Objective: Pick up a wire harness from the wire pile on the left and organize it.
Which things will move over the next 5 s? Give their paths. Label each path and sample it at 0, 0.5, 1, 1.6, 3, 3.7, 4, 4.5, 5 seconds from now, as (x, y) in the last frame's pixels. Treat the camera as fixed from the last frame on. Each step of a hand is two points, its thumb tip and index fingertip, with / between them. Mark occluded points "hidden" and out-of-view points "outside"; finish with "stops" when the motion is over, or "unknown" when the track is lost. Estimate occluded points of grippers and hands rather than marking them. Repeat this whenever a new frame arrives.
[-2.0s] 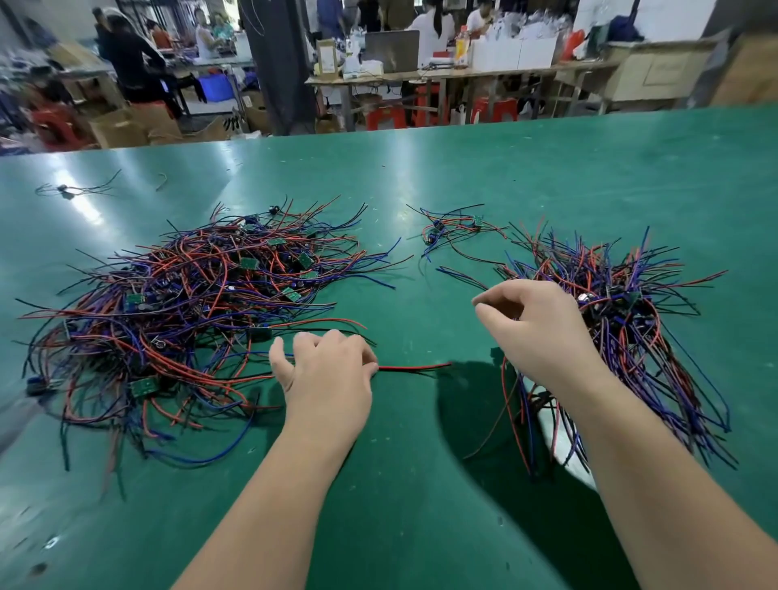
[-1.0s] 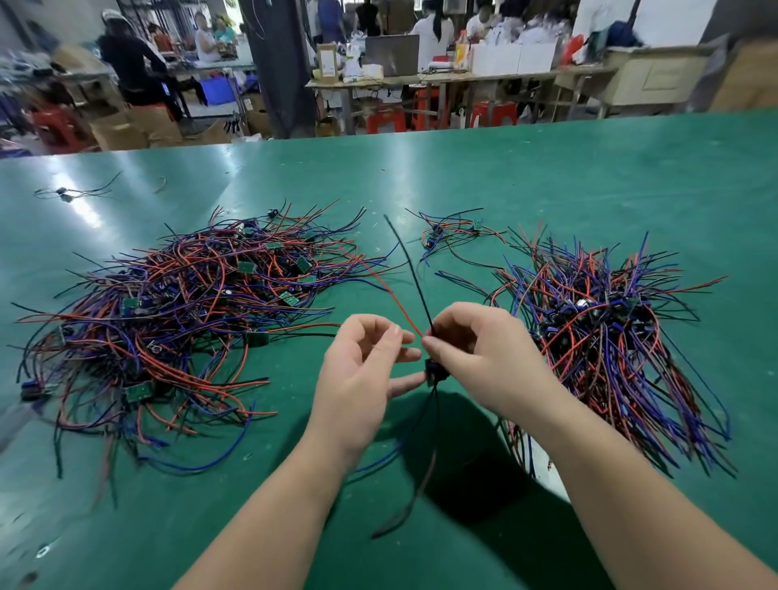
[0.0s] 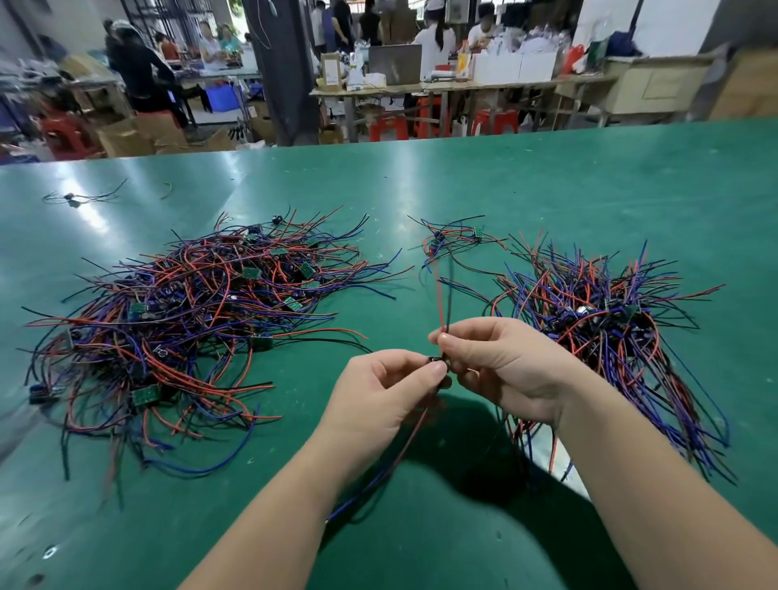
wire harness with small circuit board: (439, 362) (459, 373) (470, 400) (473, 408) (418, 327) (427, 357) (449, 382) (467, 403) (468, 422)
left hand: (447, 370)/(447, 383) (462, 380)/(467, 392) (484, 412)/(473, 427) (485, 418)/(478, 438) (423, 346)/(422, 344) (441, 368)/(440, 381) (459, 391)/(454, 407) (476, 419)/(467, 437) (481, 435)/(469, 456)
right hand: (437, 345)/(431, 342) (462, 356)/(447, 349) (495, 295)/(508, 304) (506, 289)/(533, 288) (436, 324)/(433, 319) (421, 336)/(410, 335) (452, 317)/(439, 315) (500, 290)/(487, 290) (493, 294)/(503, 282)

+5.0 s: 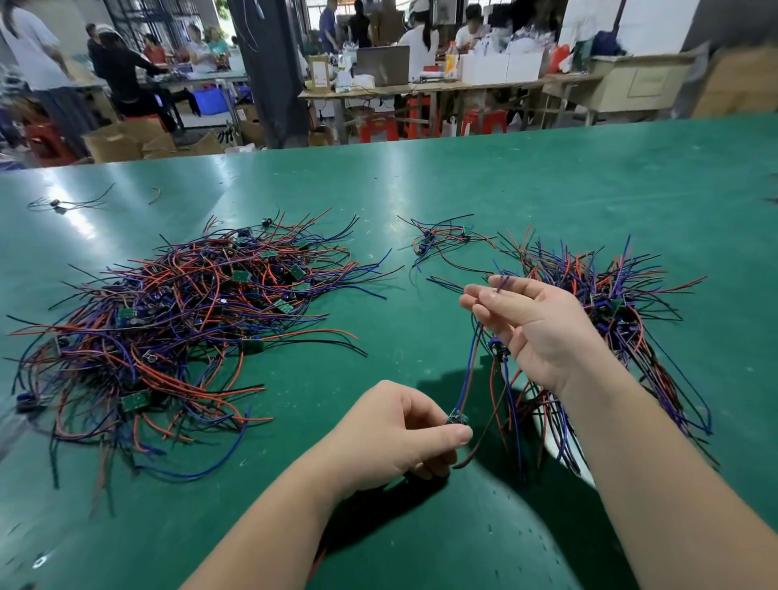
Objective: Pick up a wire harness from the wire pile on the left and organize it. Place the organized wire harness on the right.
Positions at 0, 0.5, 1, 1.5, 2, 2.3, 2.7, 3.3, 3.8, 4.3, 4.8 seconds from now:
wire harness with small circuit board: (457, 418) (463, 415) (407, 370) (497, 346) hidden hidden hidden hidden hidden hidden hidden
wire harness with small circuit board: (252, 346) (252, 346) (252, 346) (252, 346) (252, 352) (260, 363) (338, 396) (406, 341) (417, 361) (433, 370) (450, 400)
left hand: (470, 431)/(459, 452) (472, 427)/(464, 448) (434, 374)/(412, 398) (347, 363)/(348, 337) (359, 349)/(364, 341) (363, 368)/(382, 347) (419, 365)/(446, 353) (420, 350)/(411, 323) (415, 354)/(439, 363) (435, 378)/(438, 386) (454, 414)/(449, 416)
right hand: (480, 292)/(489, 280) (507, 275)/(495, 284) (398, 353)/(404, 345) (485, 301)/(494, 283) (444, 327)/(439, 316) (436, 331)/(425, 326) (412, 385)/(413, 391) (477, 268)/(457, 272) (408, 344)/(404, 349) (470, 289)/(470, 289) (507, 265)/(508, 264)

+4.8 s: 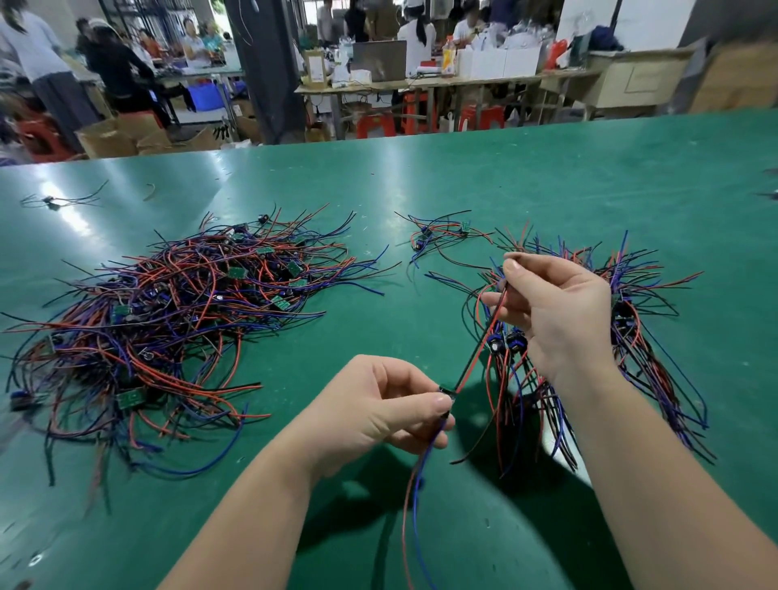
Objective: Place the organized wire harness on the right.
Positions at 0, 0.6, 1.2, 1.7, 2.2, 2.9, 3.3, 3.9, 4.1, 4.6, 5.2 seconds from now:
wire harness with small circuit board: (446, 395) (415, 349) (446, 344) (429, 364) (465, 413) (427, 390) (406, 354) (498, 318) hidden hidden hidden
wire harness with yellow component: hidden hidden hidden hidden hidden hidden hidden hidden (235, 370) (344, 376) (375, 362)
left hand: (451, 410)/(446, 412) (410, 349)/(411, 340) (418, 377)/(441, 367) (445, 375)/(431, 375) (467, 426)/(465, 424) (439, 391)/(436, 402) (396, 352)/(412, 367) (308, 370)/(303, 349) (302, 359)/(303, 325) (428, 381)/(452, 333) (384, 371)/(365, 279)
right hand: (504, 261)/(505, 260) (443, 324)/(439, 301) (444, 308)/(438, 293) (412, 339)/(426, 333) (493, 275)/(510, 281) (527, 262)/(503, 280) (392, 358)/(397, 347) (481, 301)/(476, 289) (481, 299)/(475, 290) (423, 369)/(392, 314) (429, 319)/(420, 292)

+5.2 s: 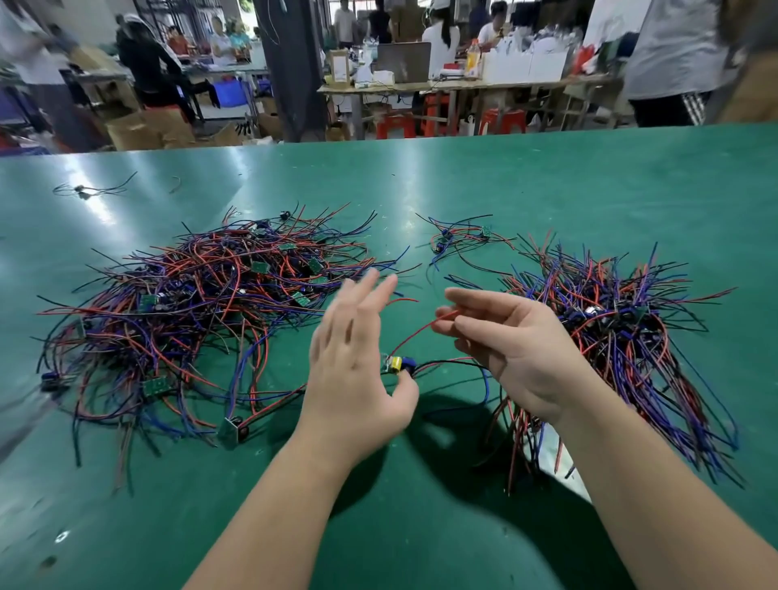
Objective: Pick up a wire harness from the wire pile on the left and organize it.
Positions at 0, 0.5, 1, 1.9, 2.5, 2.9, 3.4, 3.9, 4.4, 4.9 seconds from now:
wire harness with yellow component: (397, 364) (415, 314) (388, 306) (454, 193) (459, 229) stops
wire harness with small circuit board: hidden hidden hidden (368, 358) (353, 340) (390, 364) (442, 338) (443, 324) (424, 349) (449, 382)
loose blue wire: (484, 380) (475, 399) stops
left hand: (406, 373)/(391, 280) (432, 331)/(378, 289) (405, 320)/(408, 314) (373, 372)/(343, 300) (372, 325)/(365, 311) (411, 358)/(387, 297) (434, 336)/(459, 365) (422, 335)/(445, 348) (430, 359)/(433, 357) (457, 388)/(450, 385)
right hand: (453, 323)/(446, 296) (500, 289)/(481, 260) (493, 294)/(465, 261) (466, 124)/(462, 107) (430, 357)/(416, 345) (416, 334)/(414, 334) (472, 284)/(459, 278) (479, 276)/(466, 269) (417, 339)/(421, 305) (478, 287)/(480, 295)

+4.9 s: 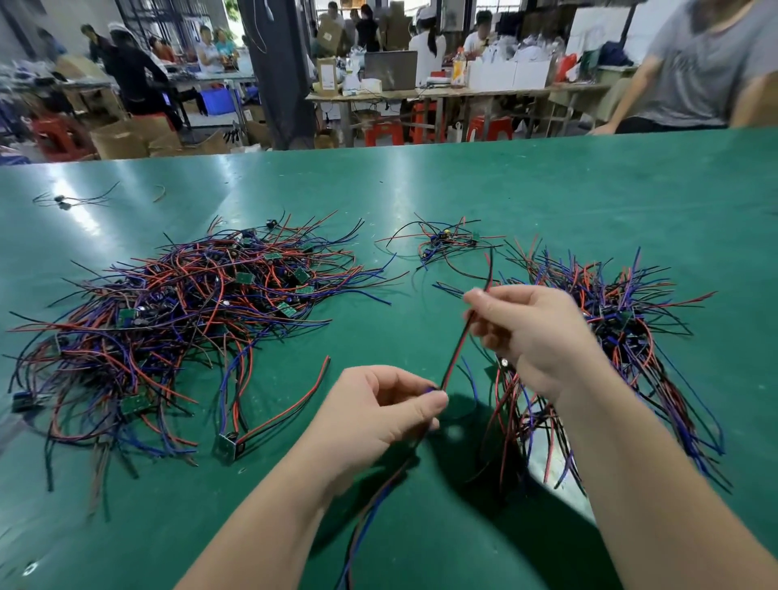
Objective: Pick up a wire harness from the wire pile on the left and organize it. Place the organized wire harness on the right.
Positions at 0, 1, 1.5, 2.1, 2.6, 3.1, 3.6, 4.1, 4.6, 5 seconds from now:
wire harness with small circuit board: (435, 394) (386, 334) (434, 355) (457, 421) (414, 366) (510, 341) hidden hidden hidden hidden
wire harness with small circuit board: (230, 445) (230, 445) (230, 445) (230, 445) (230, 445) (236, 443) (369, 399) (388, 380) (403, 346) (413, 359)
left hand: (444, 400)/(438, 396) (381, 340)/(367, 329) (417, 381)/(418, 362) (461, 431)/(452, 439) (402, 367)/(410, 376) (326, 372)/(320, 372) (348, 321)/(353, 321) (330, 308)/(346, 311) (393, 340)/(414, 357) (412, 352)/(413, 363)
right hand: (464, 296)/(466, 305) (396, 377)/(390, 346) (428, 326)/(420, 332) (490, 289)/(489, 294) (408, 352)/(414, 346) (480, 313)/(471, 317) (377, 401)/(375, 371) (384, 370)/(386, 366) (418, 327)/(411, 328) (412, 341)/(413, 325)

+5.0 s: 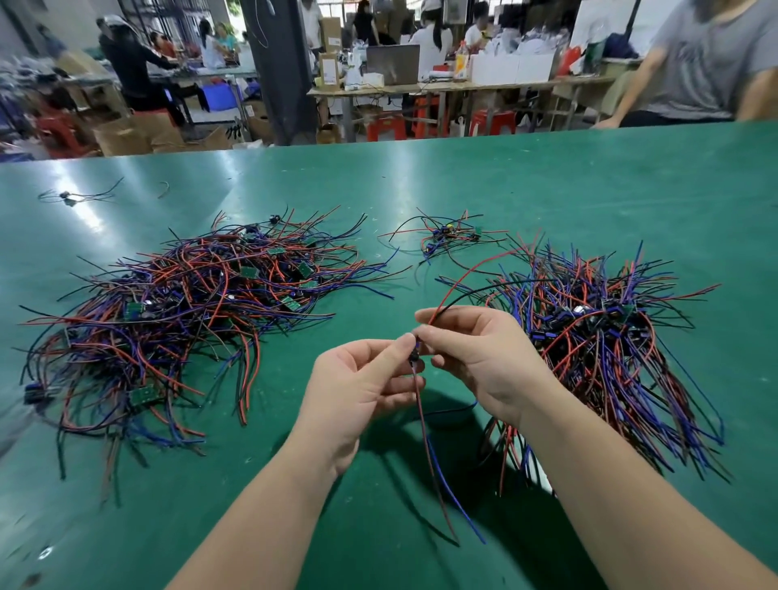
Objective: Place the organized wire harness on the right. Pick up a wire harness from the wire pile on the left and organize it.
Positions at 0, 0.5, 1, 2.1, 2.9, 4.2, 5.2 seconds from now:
wire harness with small circuit board: (416, 349) (448, 386) (441, 449) (427, 370) (466, 441) hidden hidden
wire harness with small circuit board: hidden hidden hidden (249, 341) (249, 341) (251, 335) (422, 343)
left hand: (414, 342)/(416, 353) (437, 380)/(438, 402) (443, 435)/(432, 454) (426, 354)/(431, 370) (474, 447)/(459, 440) (284, 353)/(272, 338) (408, 349)/(415, 350)
right hand: (415, 332)/(415, 317) (463, 298)/(471, 290) (483, 285)/(490, 300) (418, 342)/(398, 320) (505, 266)/(507, 289) (457, 318)/(450, 311) (424, 315)/(449, 309)

